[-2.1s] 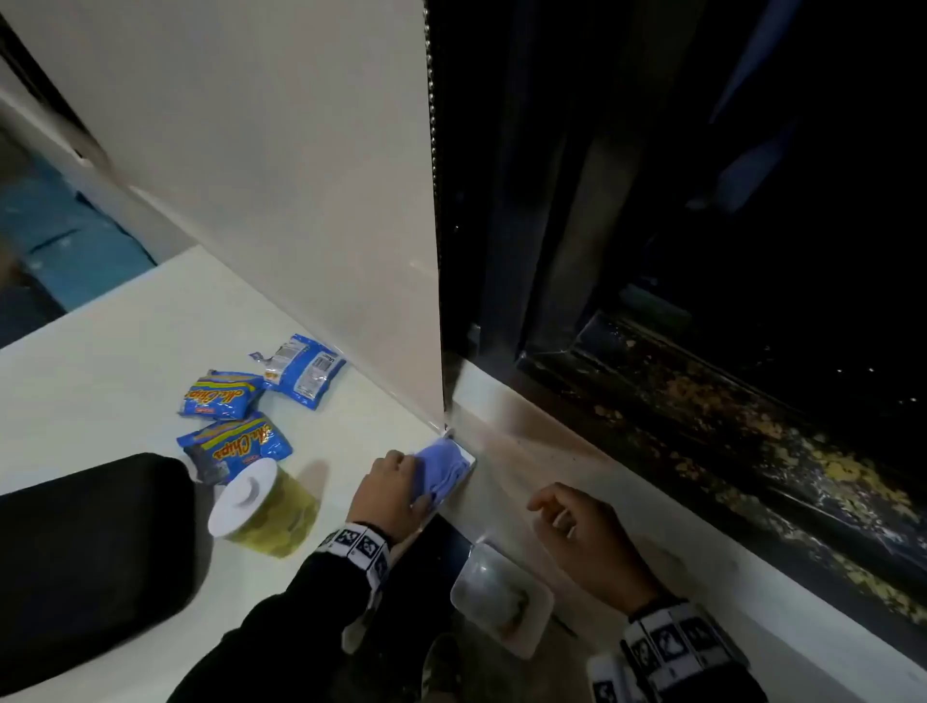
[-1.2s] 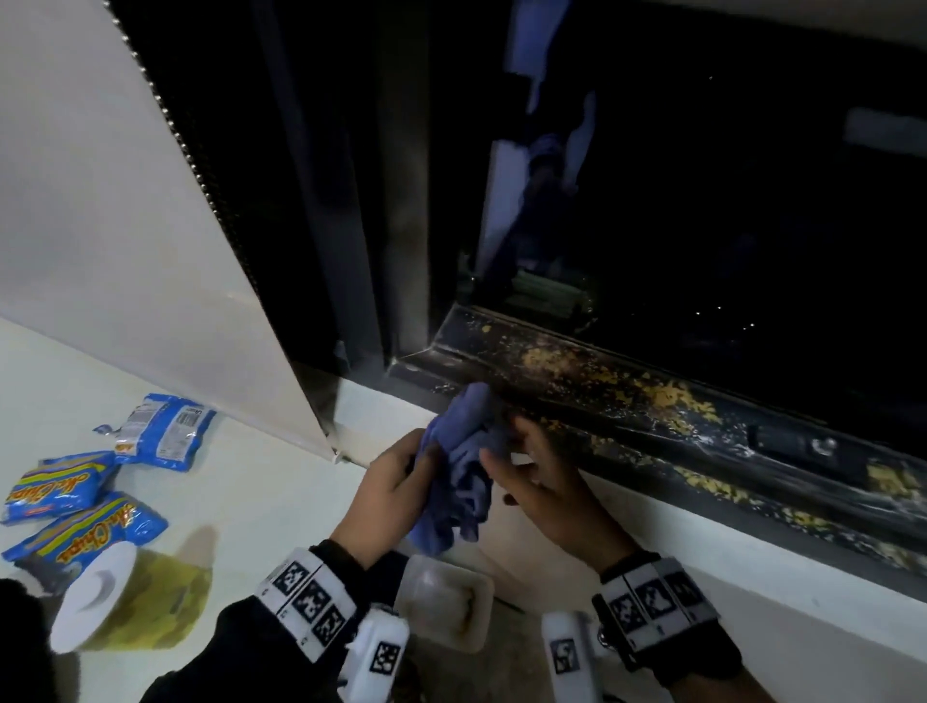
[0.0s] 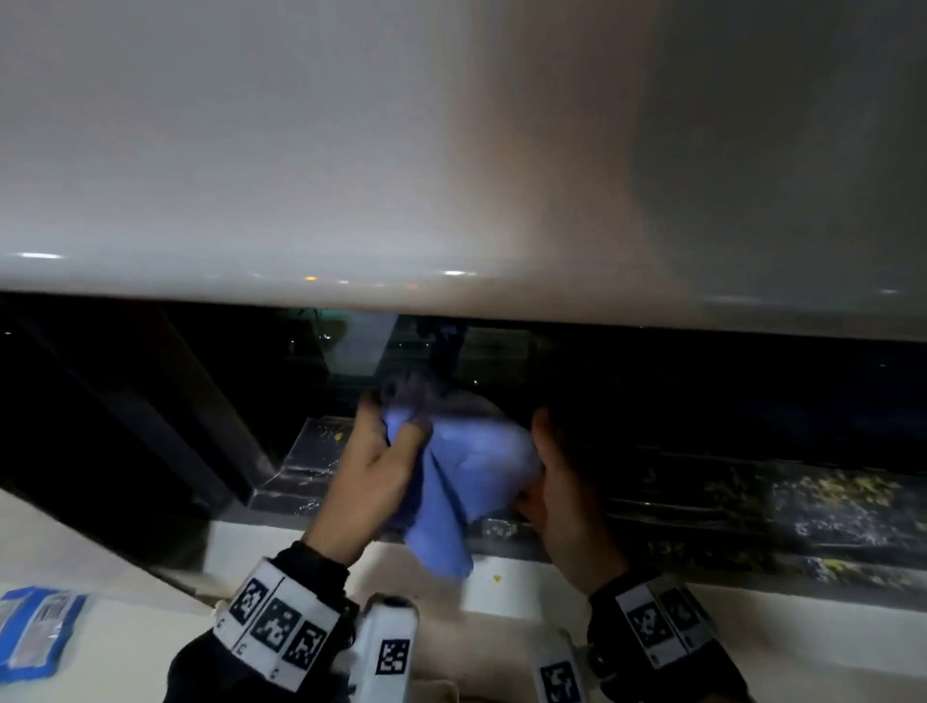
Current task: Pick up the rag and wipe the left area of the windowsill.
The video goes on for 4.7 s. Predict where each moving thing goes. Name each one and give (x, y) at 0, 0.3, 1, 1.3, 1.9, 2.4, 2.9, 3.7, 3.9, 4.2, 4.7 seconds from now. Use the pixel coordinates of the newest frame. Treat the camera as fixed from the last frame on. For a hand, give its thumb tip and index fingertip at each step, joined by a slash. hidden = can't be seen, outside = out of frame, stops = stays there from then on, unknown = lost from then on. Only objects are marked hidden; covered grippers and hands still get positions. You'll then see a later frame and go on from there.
blue cloth rag: (456, 475) (473, 488) (429, 472) (408, 479) (383, 495) (315, 429) (344, 439) (384, 444) (392, 450) (340, 436) (402, 464)
left hand: (425, 416)/(413, 405) (410, 402)/(377, 379) (393, 445)/(374, 451) (375, 449)/(373, 448) (376, 463)/(375, 440) (307, 448)/(298, 427) (334, 460)/(328, 444) (355, 478)/(367, 446) (359, 474)/(381, 455) (314, 472)/(322, 442) (375, 492)/(406, 463)
right hand: (518, 426)/(504, 423) (521, 433)/(554, 388) (481, 448)/(483, 446) (453, 433)/(460, 417) (406, 400)/(389, 420) (593, 443)/(591, 430) (625, 457)/(612, 461) (605, 463)/(617, 478) (606, 464)/(615, 475) stops

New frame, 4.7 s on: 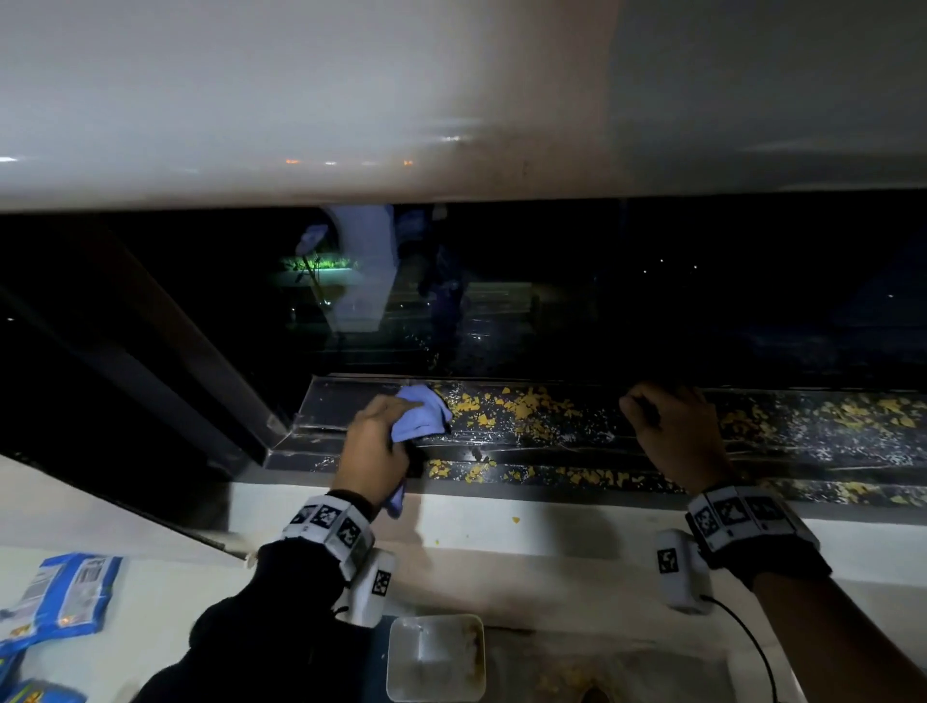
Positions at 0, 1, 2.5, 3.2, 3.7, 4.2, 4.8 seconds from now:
blue cloth rag: (417, 415) (384, 394) (415, 410) (395, 401) (353, 393) (425, 416) (376, 415)
left hand: (392, 443)/(421, 413) (374, 403)/(379, 394) (388, 450)/(410, 405) (382, 443)/(387, 404) (335, 430)/(333, 406) (399, 439)/(423, 412) (391, 488)/(365, 430)

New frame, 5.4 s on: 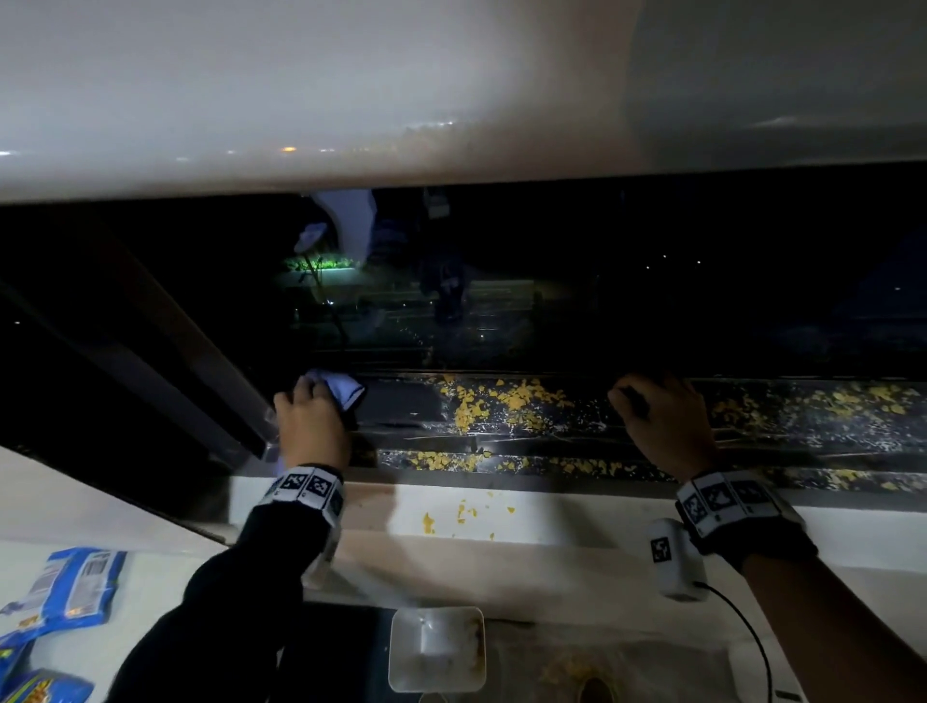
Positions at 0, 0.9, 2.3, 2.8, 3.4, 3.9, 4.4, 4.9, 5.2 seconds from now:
blue cloth rag: (339, 388) (368, 388) (400, 379) (509, 401) (390, 393) (473, 403) (359, 389) (400, 397) (366, 382)
left hand: (331, 421)/(326, 401) (359, 423)/(359, 406) (381, 406)/(386, 385) (484, 425)/(505, 394) (390, 416)/(373, 387) (441, 429)/(464, 391) (369, 432)/(353, 406) (407, 382)/(395, 380) (372, 389)/(345, 384)

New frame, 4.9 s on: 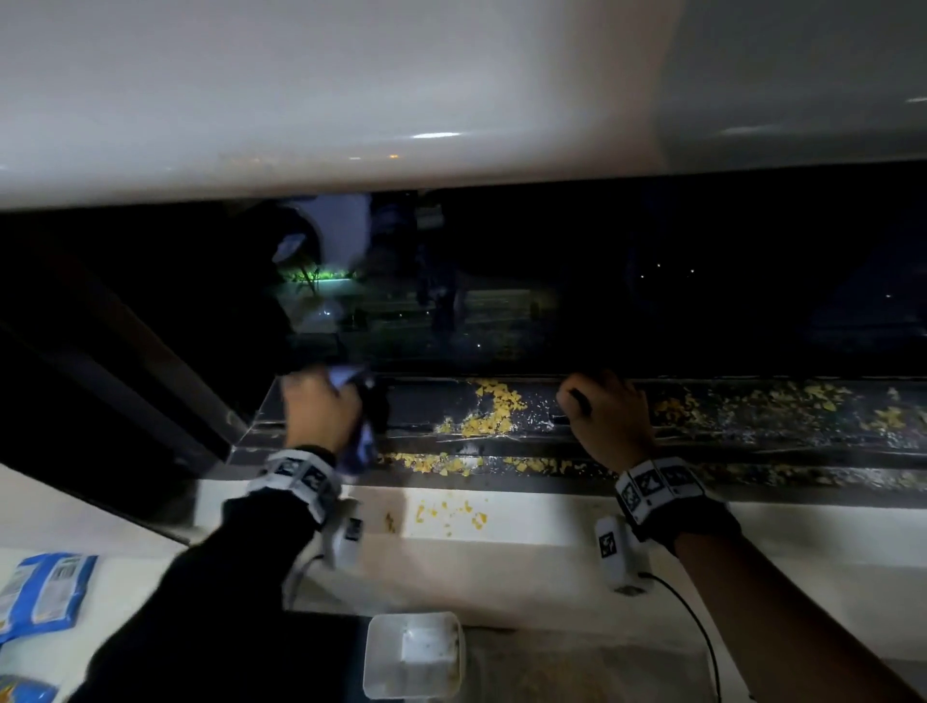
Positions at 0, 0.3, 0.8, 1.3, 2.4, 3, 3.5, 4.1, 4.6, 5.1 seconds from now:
blue cloth rag: (353, 399) (325, 385) (387, 384) (323, 381) (428, 398) (427, 390) (366, 385) (357, 389) (463, 407) (346, 385)
left hand: (359, 384)/(350, 382) (329, 392)/(305, 387) (377, 407)/(383, 395) (326, 404)/(304, 401) (408, 421)/(423, 392) (410, 422)/(412, 392) (359, 417)/(353, 392) (344, 409)/(353, 382) (433, 433)/(454, 398) (348, 417)/(329, 398)

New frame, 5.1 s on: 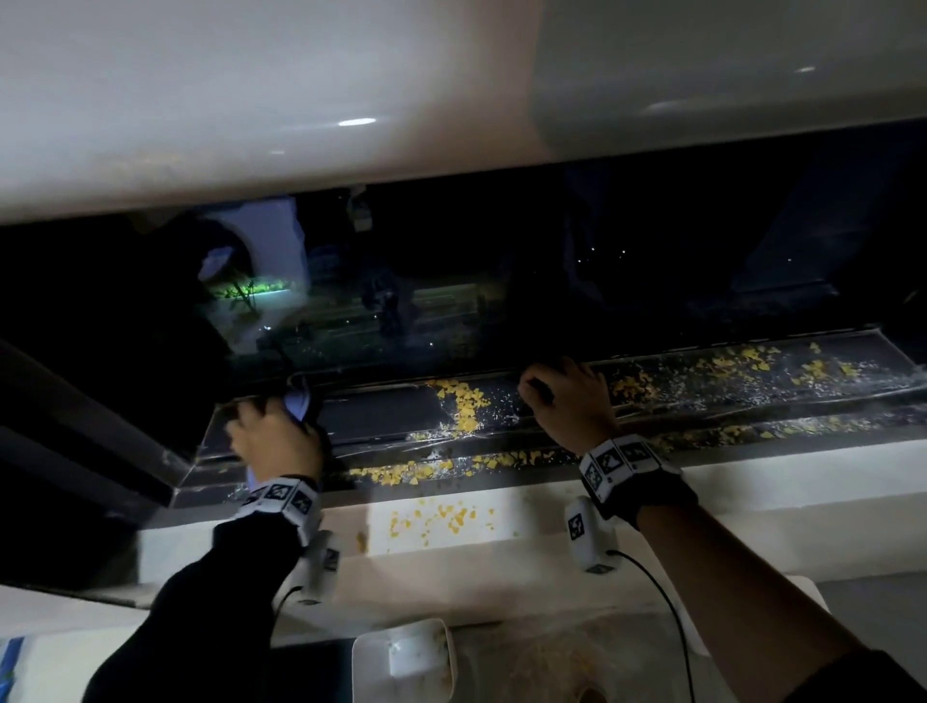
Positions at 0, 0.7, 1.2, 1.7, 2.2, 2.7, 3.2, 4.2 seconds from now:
blue cloth rag: (298, 403) (382, 382) (468, 406) (489, 387) (464, 363) (497, 424) (489, 393) (490, 437)
left hand: (305, 437)/(282, 420) (375, 410)/(373, 382) (441, 421)/(472, 400) (462, 407)/(496, 384) (432, 377)/(464, 357) (467, 428)/(495, 421) (473, 414)/(492, 391) (456, 449)/(491, 423)

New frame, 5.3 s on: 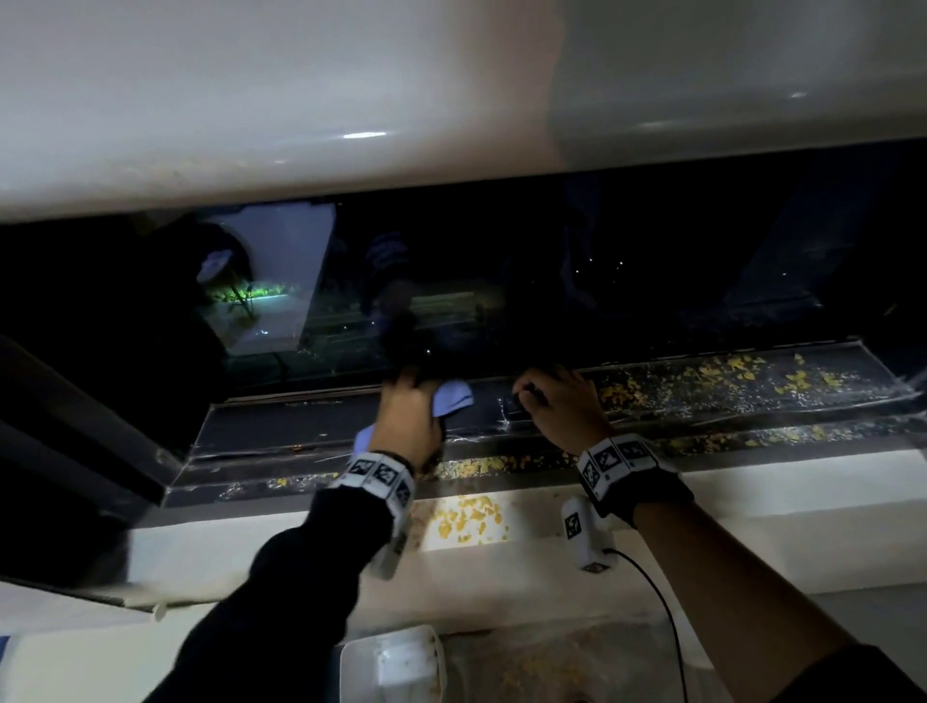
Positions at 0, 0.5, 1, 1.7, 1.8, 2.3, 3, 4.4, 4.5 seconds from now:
blue cloth rag: (448, 400) (477, 381) (496, 408) (497, 431) (498, 424) (487, 411) (304, 403) (317, 388) (298, 406)
left hand: (426, 423)/(446, 393) (453, 394)/(472, 383) (474, 434)/(488, 424) (478, 458)/(505, 422) (475, 446)/(503, 403) (466, 443)/(485, 403) (308, 440)/(291, 427) (300, 405)/(303, 381) (276, 427)/(268, 411)
right hand: (526, 397)/(518, 394) (527, 397)/(530, 379) (527, 399)/(531, 393) stops

